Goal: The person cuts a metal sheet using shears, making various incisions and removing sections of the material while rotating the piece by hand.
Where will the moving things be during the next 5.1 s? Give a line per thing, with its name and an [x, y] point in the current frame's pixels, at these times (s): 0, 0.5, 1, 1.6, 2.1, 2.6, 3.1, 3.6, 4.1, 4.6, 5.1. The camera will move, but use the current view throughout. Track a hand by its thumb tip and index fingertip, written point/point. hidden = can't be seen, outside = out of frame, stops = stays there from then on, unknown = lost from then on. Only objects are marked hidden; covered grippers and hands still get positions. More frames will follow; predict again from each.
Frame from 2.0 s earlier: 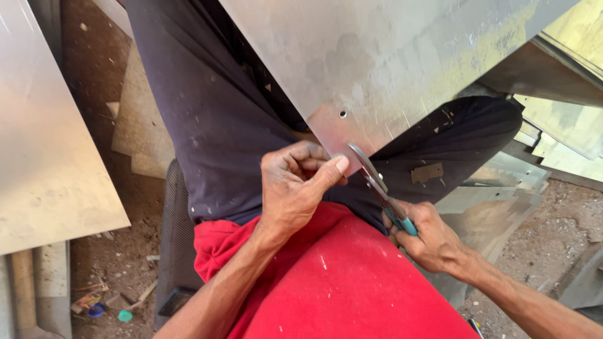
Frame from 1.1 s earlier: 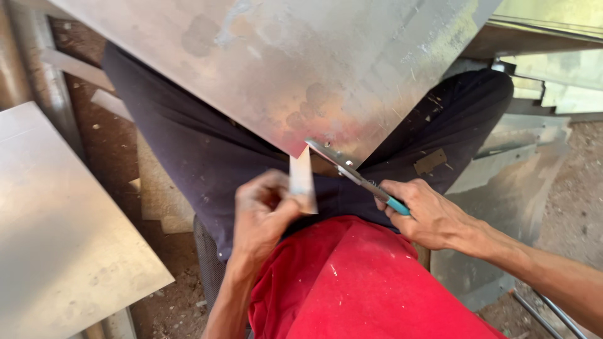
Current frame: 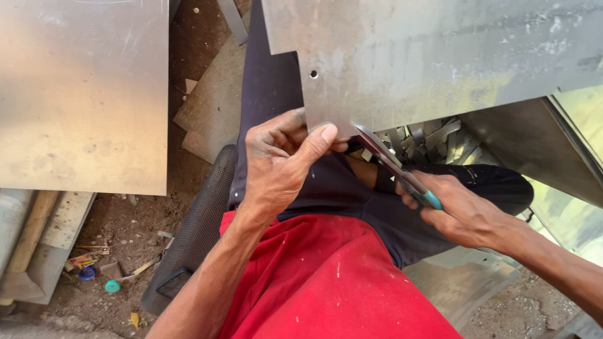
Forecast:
teal-handled metal shears: [399, 170] [404, 183] [450, 236] [458, 232] [417, 227] [454, 221] [442, 224] [452, 187] [452, 180] [404, 188] [438, 187]
notched metal sheet with yellowish stains: [424, 52] [407, 63] [486, 83] [499, 91] [459, 57] [416, 64] [483, 66] [428, 53] [410, 59] [381, 54] [404, 70]
left hand: [330, 131]/[336, 118] [339, 94]/[328, 122] [507, 189]/[504, 187] [506, 198]/[503, 192] [434, 172]/[431, 164] [427, 166]/[419, 158] [426, 169]/[422, 170] [401, 140]/[402, 131] [405, 141]/[404, 129] [404, 142]/[401, 131] [400, 140]/[399, 133]
right hand: [429, 215]/[402, 191] [442, 230]/[413, 208] [415, 277]/[409, 238] [422, 255]/[417, 238] [424, 263]/[423, 255] [457, 258]/[449, 245] [451, 269]/[437, 242] [473, 237]/[449, 211] [471, 224]/[466, 217] [391, 235]/[382, 224] [458, 231]/[448, 216]

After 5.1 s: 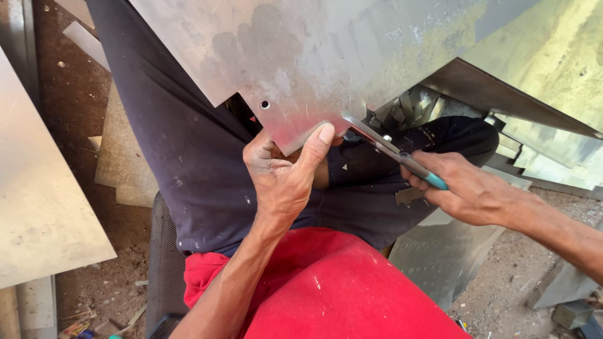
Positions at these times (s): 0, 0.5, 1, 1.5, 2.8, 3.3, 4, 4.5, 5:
teal-handled metal shears: [396, 153] [358, 183] [374, 164] [338, 175] [316, 234] stops
notched metal sheet with yellowish stains: [311, 52] [306, 57] [326, 46] [321, 51] [434, 50] [538, 114] outside [539, 161] [539, 161]
large metal sheet with ring mark: [542, 61] [542, 61] [542, 61] [542, 61] [542, 61] [542, 61] [542, 61] [542, 61] outside
left hand: [327, 132]/[324, 124] [331, 135]/[326, 129] [302, 145]/[300, 127] [298, 143]/[293, 129] [188, 47]/[170, 15] [428, 176]/[406, 185] [446, 228]/[431, 228] [455, 207]/[438, 209] [434, 49]/[420, 58]
right hand: [426, 193]/[414, 179] [363, 244]/[348, 215] [386, 218]/[371, 191] [359, 223]/[347, 208] [461, 192]/[466, 195] [524, 255]/[498, 236] [556, 208]/[556, 211] outside outside

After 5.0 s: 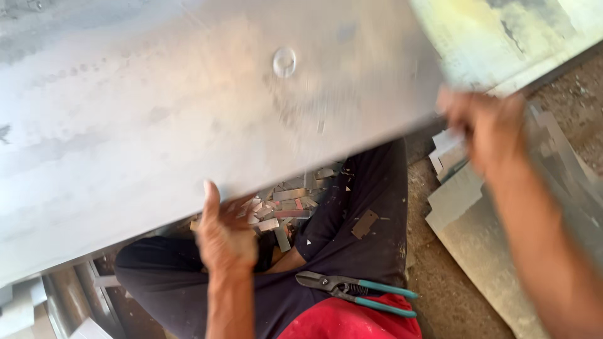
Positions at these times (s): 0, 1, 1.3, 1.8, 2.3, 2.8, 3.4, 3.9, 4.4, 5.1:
teal-handled metal shears: [351, 288] [351, 288] [351, 288] [351, 288] [351, 288] [379, 260] [427, 215] [386, 187] [381, 186] [373, 251]
large metal sheet with ring mark: [198, 108] [193, 160] [205, 157] [207, 156] [214, 163] [211, 170] [193, 243] [189, 264] [176, 258] [199, 211]
small brown metal template: [365, 223] [390, 169] [361, 161] [408, 167] [335, 196] [388, 185] stops
left hand: [208, 182]/[222, 179] [289, 189]/[306, 144] [300, 194]/[315, 143] [302, 188]/[320, 144] [307, 192]/[322, 146] [333, 185]/[330, 181] [252, 286]/[243, 281] [286, 283]/[278, 268] [264, 274]/[263, 262] [286, 208]/[288, 205]
right hand: [456, 103]/[459, 117] [390, 176]/[391, 164] [355, 163]/[358, 152] [405, 152]/[395, 146] [340, 195]/[344, 191] [400, 228]/[399, 209] [433, 253]/[420, 246] [387, 246]/[365, 240] [392, 226]/[374, 219] [358, 285]/[343, 273]

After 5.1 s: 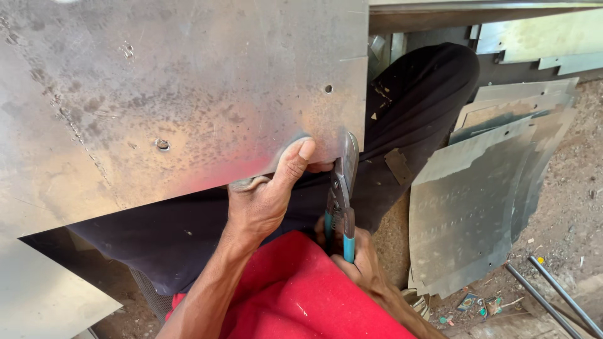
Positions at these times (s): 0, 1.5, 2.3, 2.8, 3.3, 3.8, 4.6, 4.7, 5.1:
teal-handled metal shears: [343, 200] [404, 193] [378, 160] [376, 154] [393, 185] [360, 174] [345, 176] [351, 176] [375, 174]
large metal sheet with ring mark: [170, 94] [124, 59] [233, 5] [248, 21] [119, 126] [153, 129] [125, 135] [123, 135] [107, 117]
small metal offcut strip: hidden hidden hidden hidden hidden hidden [264, 209] [245, 215] [272, 193]
left hand: [306, 150]/[308, 145] [364, 113]/[375, 104] [381, 111]/[376, 102] [396, 106]/[394, 97] [249, 193]/[238, 182] [255, 214]/[235, 187] [260, 222]/[254, 198] [250, 230]/[244, 202] [242, 179]/[252, 171]
right hand: [335, 257]/[324, 236] [386, 246]/[380, 237] [354, 218]/[341, 199] [348, 215]/[338, 201] [429, 223]/[393, 197] [403, 209]/[373, 190] [381, 206]/[379, 194] [386, 212]/[377, 194] [380, 239]/[362, 217]

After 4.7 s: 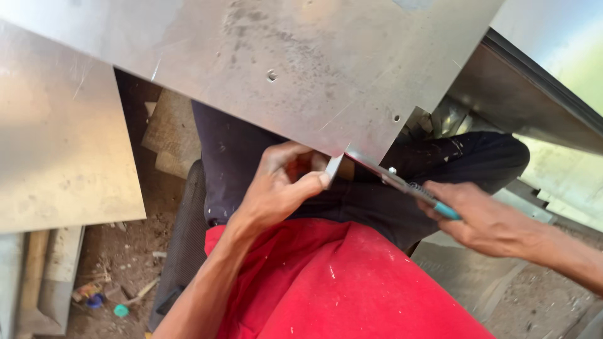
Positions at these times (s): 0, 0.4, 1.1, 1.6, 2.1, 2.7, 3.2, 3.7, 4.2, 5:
teal-handled metal shears: [403, 185] [412, 197] [390, 181] [385, 182] [381, 193] [379, 171] [384, 241] [439, 175] [431, 168] [444, 177]
large metal sheet with ring mark: [273, 57] [271, 36] [319, 23] [235, 5] [345, 51] [367, 16] [374, 33] [372, 46] [367, 23] [357, 27]
small metal offcut strip: [333, 169] [368, 157] [368, 157] [368, 157] hidden hidden hidden hidden hidden hidden
left hand: [335, 182]/[337, 158] [353, 133]/[357, 133] [419, 115]/[419, 107] [43, 34]/[76, 41] [218, 115]/[219, 114] [368, 122]/[366, 117] [413, 112]/[409, 118] [415, 107]/[413, 113] [418, 104]/[414, 101] [466, 112]/[451, 115]
right hand: [433, 222]/[425, 206] [409, 250]/[393, 228] [392, 228]/[384, 218] [394, 141]/[385, 132] [484, 176]/[477, 188] [374, 209]/[393, 201] [393, 292]/[392, 286] [438, 229]/[420, 210] [429, 223]/[418, 207] [423, 218]/[432, 205]

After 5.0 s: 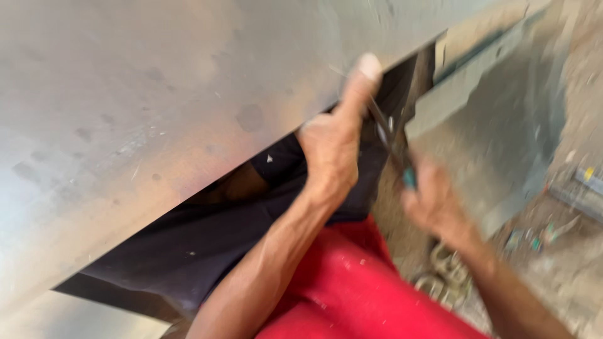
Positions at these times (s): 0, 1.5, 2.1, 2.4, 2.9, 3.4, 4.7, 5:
teal-handled metal shears: [396, 146] [439, 136] [298, 193] [288, 185] [312, 162] [304, 183] [342, 271] [342, 271]
large metal sheet with ring mark: [179, 94] [154, 106] [120, 169] [103, 177] [100, 182] [118, 180] [159, 162] [170, 137]
left hand: [363, 85]/[355, 87] [13, 265]/[51, 251] [199, 193]/[213, 176] [192, 195]/[200, 176] [212, 182]/[214, 168] [275, 151]/[278, 113] [106, 287]/[83, 307] [220, 231]/[215, 248]
right hand: [405, 188]/[407, 168] [457, 169]/[443, 147] [369, 209]/[336, 189] [361, 196]/[345, 178] [379, 164]/[382, 160] [326, 229]/[319, 220] [424, 152]/[439, 123] [392, 154]/[403, 129]

